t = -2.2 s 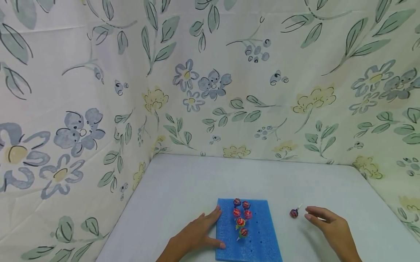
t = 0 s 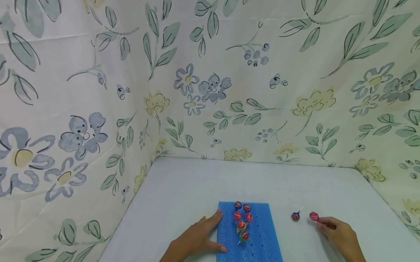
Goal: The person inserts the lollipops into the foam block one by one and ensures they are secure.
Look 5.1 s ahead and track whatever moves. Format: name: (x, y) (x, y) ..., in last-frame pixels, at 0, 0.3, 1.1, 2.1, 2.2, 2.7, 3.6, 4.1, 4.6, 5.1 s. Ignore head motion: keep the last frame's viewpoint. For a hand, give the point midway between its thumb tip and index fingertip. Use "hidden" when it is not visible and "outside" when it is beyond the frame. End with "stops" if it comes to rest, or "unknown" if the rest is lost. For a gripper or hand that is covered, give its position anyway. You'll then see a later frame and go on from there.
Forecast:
pink-wrapped lollipop: (314, 216) (316, 215) (302, 216) (272, 220) (270, 221) (261, 223) (251, 227) stops
right hand: (320, 227) (317, 223) (300, 222) (270, 225) (267, 226) (258, 229) (250, 234) (250, 235) (256, 233) (269, 228)

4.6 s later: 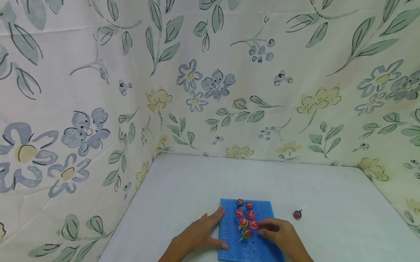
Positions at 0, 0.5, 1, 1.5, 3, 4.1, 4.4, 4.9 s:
purple-wrapped lollipop: (297, 215) (297, 215) (297, 215) (297, 215) (300, 220) (299, 213) (296, 217) (283, 222)
right hand: (258, 231) (271, 227) (288, 220) (296, 217) (305, 221) (297, 220) (291, 223) (279, 229)

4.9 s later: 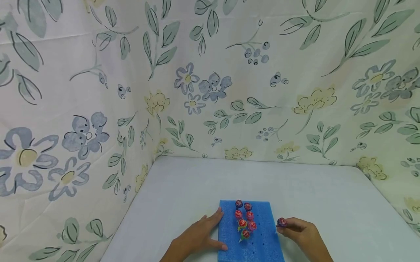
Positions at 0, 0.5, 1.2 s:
purple-wrapped lollipop: (282, 222) (271, 227) hidden
right hand: (278, 229) (266, 234) unknown

